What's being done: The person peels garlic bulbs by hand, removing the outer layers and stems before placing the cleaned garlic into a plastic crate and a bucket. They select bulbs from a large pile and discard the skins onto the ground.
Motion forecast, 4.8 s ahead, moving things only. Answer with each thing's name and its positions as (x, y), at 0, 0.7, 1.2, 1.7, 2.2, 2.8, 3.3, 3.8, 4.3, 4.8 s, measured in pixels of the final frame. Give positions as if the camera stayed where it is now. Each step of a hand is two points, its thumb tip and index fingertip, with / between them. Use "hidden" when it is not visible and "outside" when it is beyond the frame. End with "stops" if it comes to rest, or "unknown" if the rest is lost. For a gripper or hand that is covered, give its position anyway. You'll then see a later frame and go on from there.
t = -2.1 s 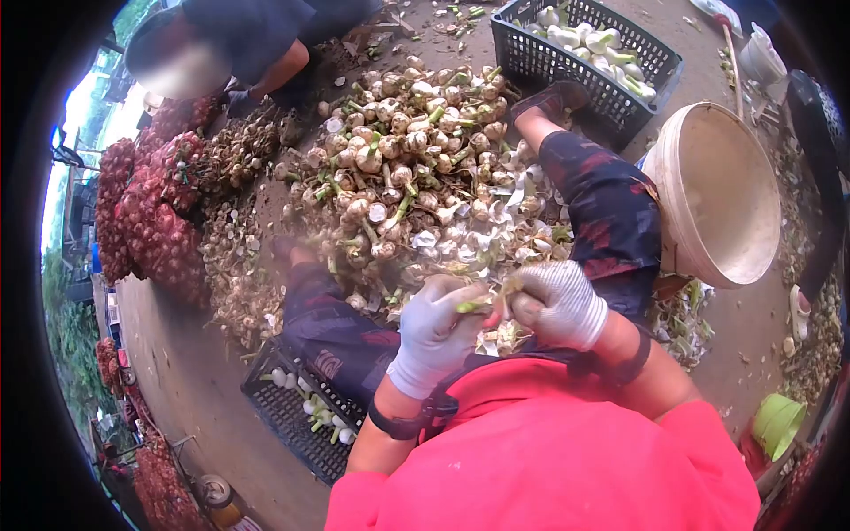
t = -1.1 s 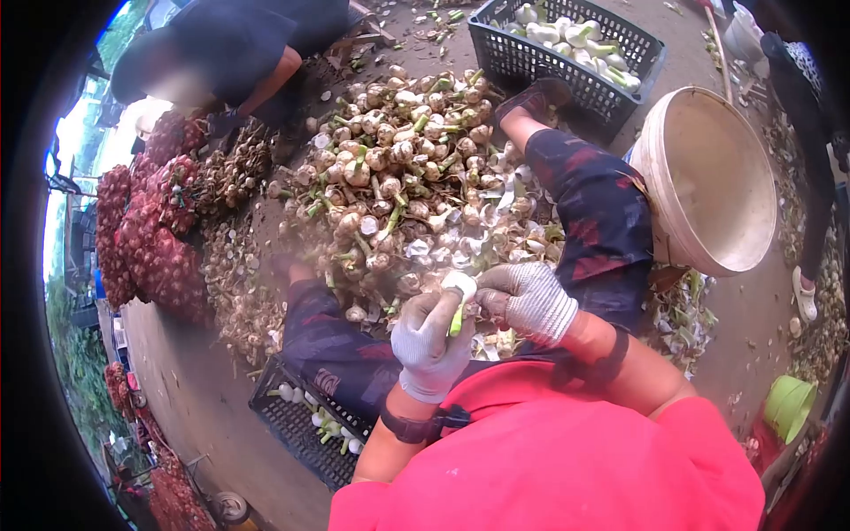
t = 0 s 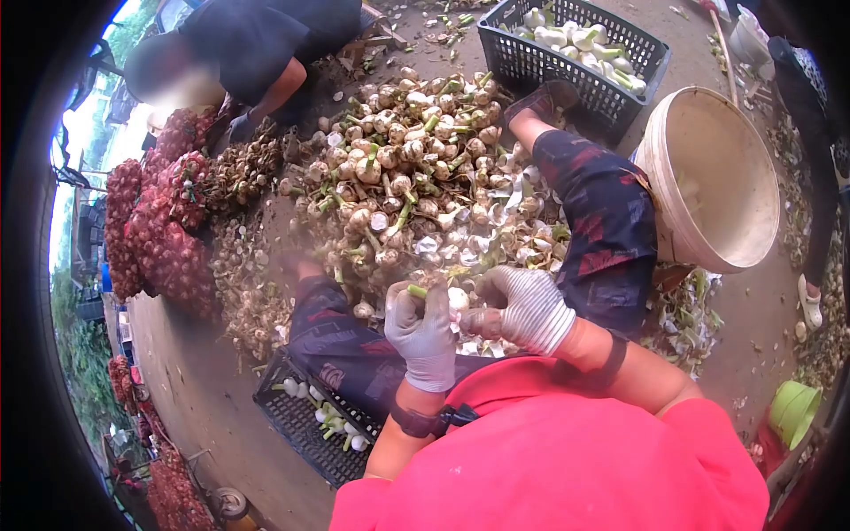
garlic bulb: (456, 301) (460, 292) (457, 294) (465, 294) (675, 201) hidden hidden hidden hidden hidden
garlic bulb: hidden hidden hidden hidden hidden (472, 201) (441, 283) (482, 295) (465, 293) (443, 296)
left hand: (441, 289)/(438, 298) (462, 289)/(456, 300) (442, 285)/(439, 293) (447, 286)/(446, 289) (488, 279)/(487, 283) (478, 208)/(473, 196) (462, 289)/(443, 253) (471, 319)/(465, 273) (433, 292)/(440, 276) (419, 288)/(426, 282)
right hand: (461, 317)/(484, 300) (476, 308)/(480, 300) (491, 295)/(494, 278) (495, 264)/(496, 258) (667, 208)/(665, 166) (528, 211)/(516, 184) (485, 257)/(474, 241) (477, 284)/(476, 299) (497, 294)/(476, 291) (511, 278)/(517, 243)

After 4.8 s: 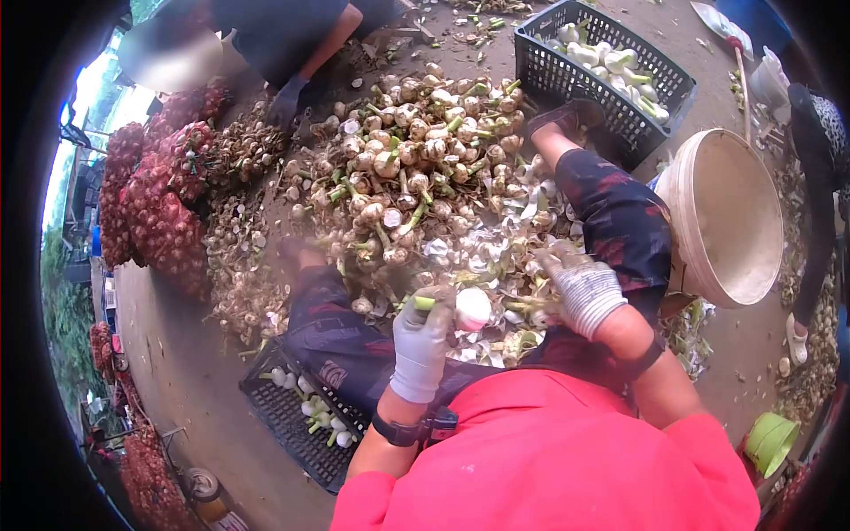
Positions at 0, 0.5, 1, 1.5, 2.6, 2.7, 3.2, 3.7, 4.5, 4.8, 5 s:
garlic bulb: (471, 308) (478, 302) (406, 308) (705, 202) hidden hidden hidden hidden hidden hidden hidden
garlic bulb: hidden hidden hidden hidden (480, 333) (476, 343) (491, 331) (487, 321) (498, 330) (430, 293) (462, 284)
left hand: (448, 298)/(455, 292) (478, 322)/(484, 302) (371, 309)/(384, 290) (483, 267)/(474, 251) (496, 345)/(474, 307) (490, 358)/(475, 315) (471, 325)/(475, 294) (469, 312)/(492, 300) (484, 320)/(491, 311) (397, 291)/(415, 276) (439, 286)/(452, 275)
right hand: (536, 295)/(543, 261) (496, 314)/(496, 301) (581, 383)/(567, 367) (703, 226)/(704, 184) (503, 309)/(498, 321) (505, 322)/(491, 327) (513, 310)/(501, 307) (512, 309)/(504, 320) (516, 314)/(517, 310) (583, 406)/(570, 416) (554, 320)/(544, 279)

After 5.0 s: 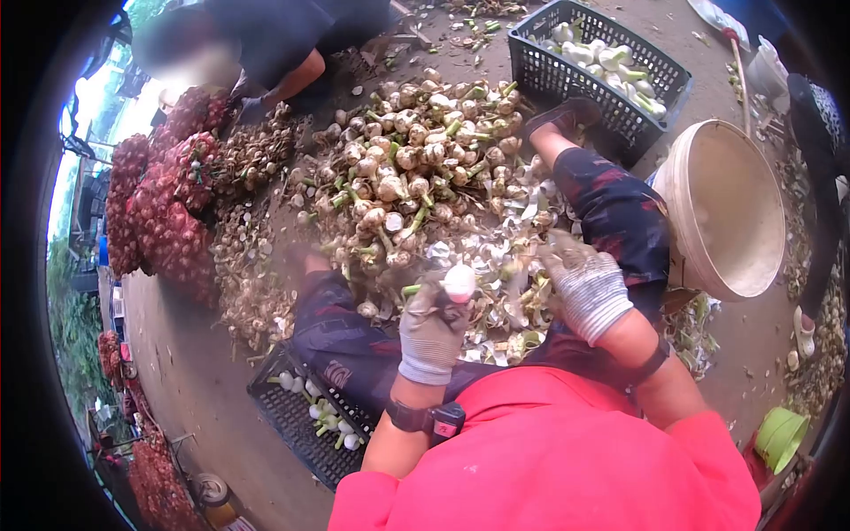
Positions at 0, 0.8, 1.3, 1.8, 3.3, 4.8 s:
garlic bulb: hidden hidden (493, 299) (485, 347) (492, 308) hidden
left hand: (435, 285)/(449, 275) (478, 222)/(479, 211) (498, 318)/(486, 268) (487, 362)/(491, 320) (490, 305)/(489, 291) (476, 243)/(468, 226)
right hand: (550, 316)/(539, 276) (537, 215)/(530, 203) (513, 273)/(509, 288) (516, 333)/(500, 335) (510, 316)/(507, 302) (559, 245)/(539, 215)

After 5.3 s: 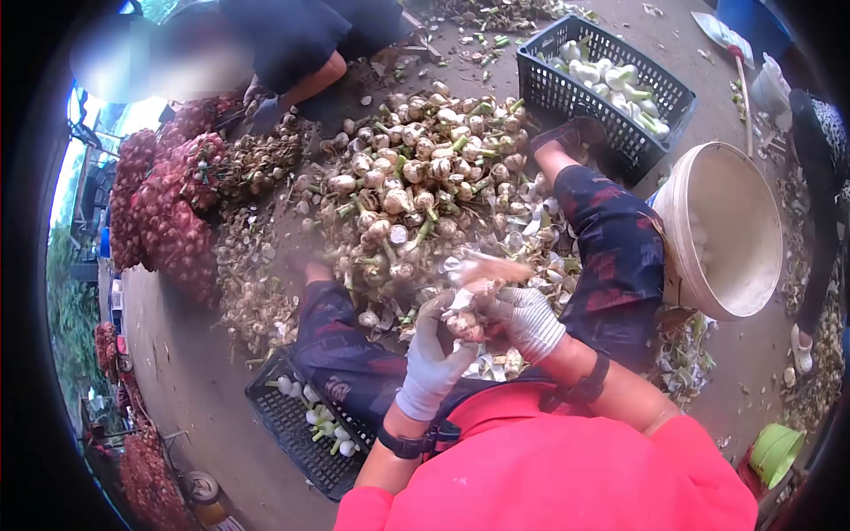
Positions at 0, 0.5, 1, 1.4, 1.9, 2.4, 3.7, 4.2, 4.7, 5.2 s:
garlic bulb: (464, 323) (476, 341) (483, 328) (495, 320) (472, 352) (437, 313) (585, 305) hidden hidden hidden
garlic bulb: hidden hidden hidden hidden hidden hidden hidden hidden (486, 320) (502, 359)
left hand: (478, 343)/(452, 296) (476, 361)/(472, 317) (486, 336)/(470, 296) (473, 332)/(470, 309) (441, 334)/(447, 329) (400, 316)/(420, 306) (509, 345)/(519, 323) (477, 272)/(474, 257) (497, 329)/(480, 297) (510, 375)/(499, 340)
right hand: (480, 300)/(472, 306) (499, 328)/(484, 327) (503, 312)/(494, 318) (509, 336)/(491, 332) (521, 318)/(532, 310) (547, 329)/(545, 298) (605, 325)/(583, 296) (524, 275)/(518, 252) (501, 304)/(488, 310) (520, 351)/(513, 352)

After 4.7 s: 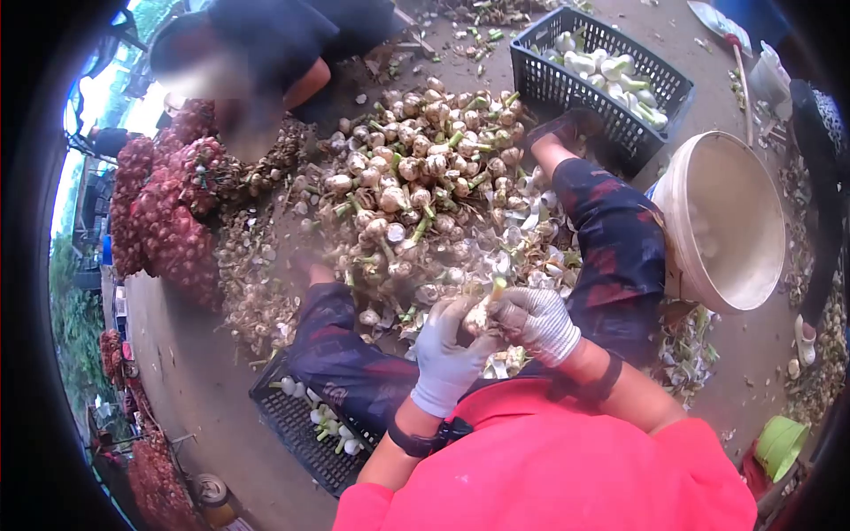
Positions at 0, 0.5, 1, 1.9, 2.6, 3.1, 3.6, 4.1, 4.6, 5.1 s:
garlic bulb: (481, 319) (497, 358) (501, 325) (483, 327) (475, 342) hidden hidden hidden hidden hidden
garlic bulb: hidden hidden hidden hidden hidden hidden (471, 295) (485, 371) (483, 372) (487, 364)
left hand: (493, 327)/(475, 295) (506, 374)/(493, 339) (468, 328)/(475, 312) (477, 345)/(491, 326) (467, 333)/(479, 318) (462, 269)/(455, 262) (479, 304)/(469, 274) (494, 384)/(476, 352) (495, 388)/(479, 351) (488, 377)/(493, 351)
right hand: (495, 302)/(483, 309) (515, 350)/(509, 351) (512, 349)/(507, 346) (499, 334)/(509, 332) (505, 353)/(479, 317) (652, 246)/(652, 199) (495, 281)/(493, 283) (512, 350)/(499, 357) (505, 351)/(496, 357) (504, 353)/(497, 355)

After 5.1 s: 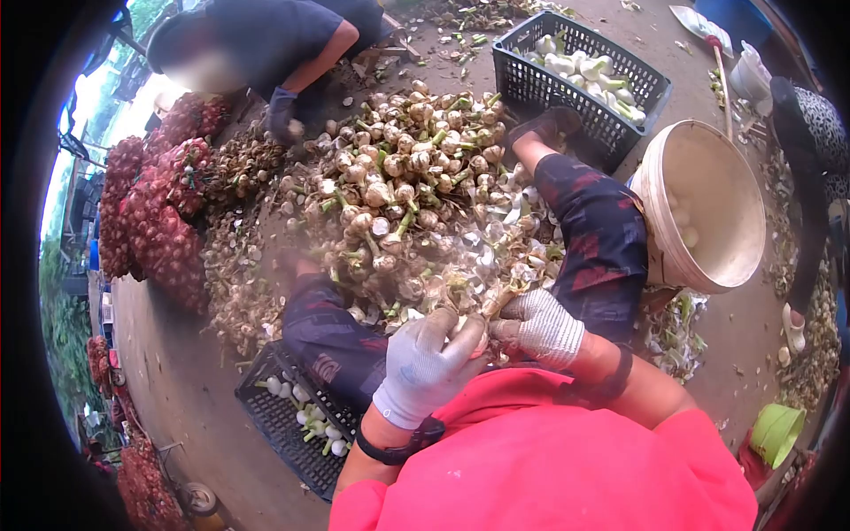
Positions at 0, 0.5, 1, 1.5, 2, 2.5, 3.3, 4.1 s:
garlic bulb: (473, 339) (462, 313) (475, 325) (460, 304) (466, 302) (436, 309) (422, 322) (699, 211)
left hand: (474, 352)/(478, 322) (460, 312)/(460, 288) (481, 332)/(477, 296) (472, 316)/(455, 274) (448, 310)/(464, 271) (401, 277)/(446, 276) (397, 297)/(414, 259) (489, 371)/(493, 340)
right hand: (489, 326)/(482, 331) (497, 308)/(486, 311) (491, 319)/(495, 329) (491, 319)/(483, 319) (503, 321)/(473, 317) (613, 260)/(596, 282) (504, 325)/(511, 328) (710, 234)/(713, 188)

